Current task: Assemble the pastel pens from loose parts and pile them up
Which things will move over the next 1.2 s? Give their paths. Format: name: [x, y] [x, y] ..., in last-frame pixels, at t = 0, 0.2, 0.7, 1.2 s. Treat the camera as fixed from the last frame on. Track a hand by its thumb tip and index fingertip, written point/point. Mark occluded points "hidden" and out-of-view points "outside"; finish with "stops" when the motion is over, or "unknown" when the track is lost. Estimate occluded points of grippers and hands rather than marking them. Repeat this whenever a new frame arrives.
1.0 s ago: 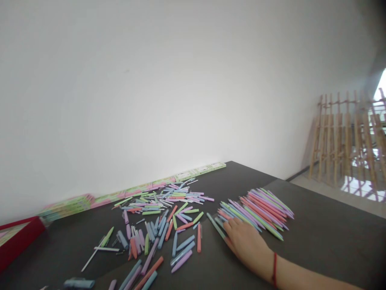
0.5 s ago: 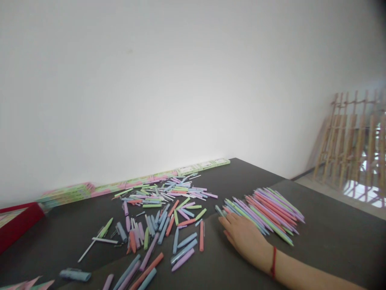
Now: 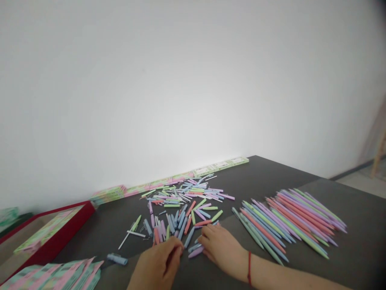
right hand: [203, 251]/[202, 248] [205, 244]/[202, 241] [197, 236]/[196, 235] [175, 240]/[176, 240]

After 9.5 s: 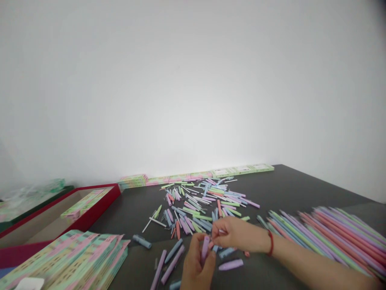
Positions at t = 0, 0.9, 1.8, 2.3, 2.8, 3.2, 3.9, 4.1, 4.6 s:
purple pen barrel: [205, 247] [208, 249] [211, 251] [211, 251] [217, 256] [208, 249] [219, 260] stops
left hand: [216, 252]/[213, 244] [220, 255]/[217, 262] [223, 259]/[220, 266] [223, 260]/[221, 268] [230, 267]/[225, 275] [220, 253]/[218, 262] [227, 265]/[228, 267] [227, 265]/[231, 267] [226, 265]/[230, 272]
right hand: [215, 241]/[215, 241] [234, 268]/[216, 260] [238, 273]/[212, 239] [242, 274]/[211, 233] [239, 276]/[210, 239] [230, 266]/[224, 254] [231, 254]/[229, 254] [230, 265]/[224, 261] [231, 259]/[222, 260]

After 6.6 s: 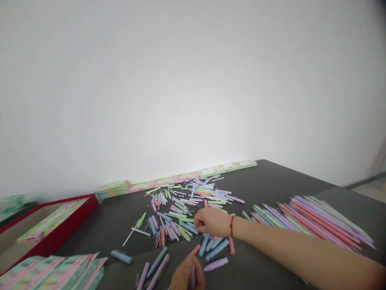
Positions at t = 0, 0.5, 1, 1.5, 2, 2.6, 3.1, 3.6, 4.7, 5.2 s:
purple pen barrel: [187, 267] [189, 265] [190, 264] [186, 262] [173, 260] [192, 269] [192, 266] [192, 266] [197, 267] [197, 263]
white ink refill: hidden hidden [207, 249] hidden hidden [197, 250] [196, 246] [197, 249] [210, 233] [206, 241]
right hand: [200, 230]/[200, 229] [210, 222]/[208, 221] [220, 275]/[214, 260] unknown

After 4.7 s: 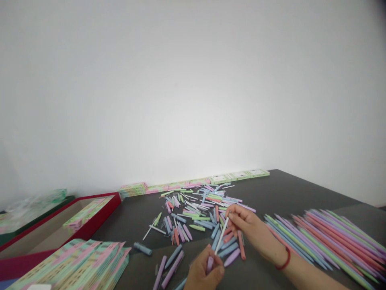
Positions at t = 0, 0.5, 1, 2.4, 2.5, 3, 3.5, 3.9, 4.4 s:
purple pen barrel: [210, 264] [210, 259] [213, 266] [207, 264] [208, 265] [210, 269] [213, 265] [212, 269] [212, 284]
purple tapered pen tip section: [232, 258] [232, 258] [232, 258] [228, 260] [228, 261] [235, 224] [230, 236] [226, 249] [227, 252]
white ink refill: [222, 234] [218, 240] [218, 245] [215, 243] [215, 245] [219, 248] [220, 252] hidden hidden
left hand: [226, 270]/[219, 270] [214, 254]/[219, 264] [215, 251]/[222, 267] [214, 249]/[215, 268] [214, 250]/[215, 269] [218, 254]/[216, 273] [220, 255]/[218, 276] [219, 268]/[221, 272] [221, 268]/outside
right hand: [226, 215]/[225, 221] [224, 223]/[223, 230] [220, 225]/[221, 233] [236, 265]/[230, 263] [234, 262]/[229, 261] [234, 218]/[233, 228] [228, 234]/[229, 240] [227, 249]/[228, 249] [226, 249]/[229, 253]

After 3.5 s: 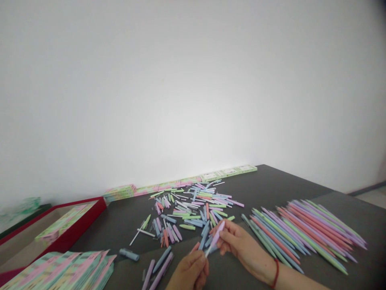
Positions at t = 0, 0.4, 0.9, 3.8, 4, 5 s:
purple pen barrel: [202, 264] [201, 268] [200, 285] [191, 265] [186, 260] [192, 266]
purple tapered pen tip section: [218, 234] [215, 247] [215, 250] hidden [202, 263] hidden
white ink refill: [209, 251] hidden hidden [195, 239] [188, 233] [193, 228]
left hand: [208, 254]/[206, 274] [208, 266]/[210, 270] [209, 267]/[213, 289] [196, 249]/[196, 265] [189, 243]/[190, 264] [196, 247]/[201, 260]
right hand: [216, 231]/[217, 238] [215, 247]/[216, 247] [214, 247]/[217, 250] unknown

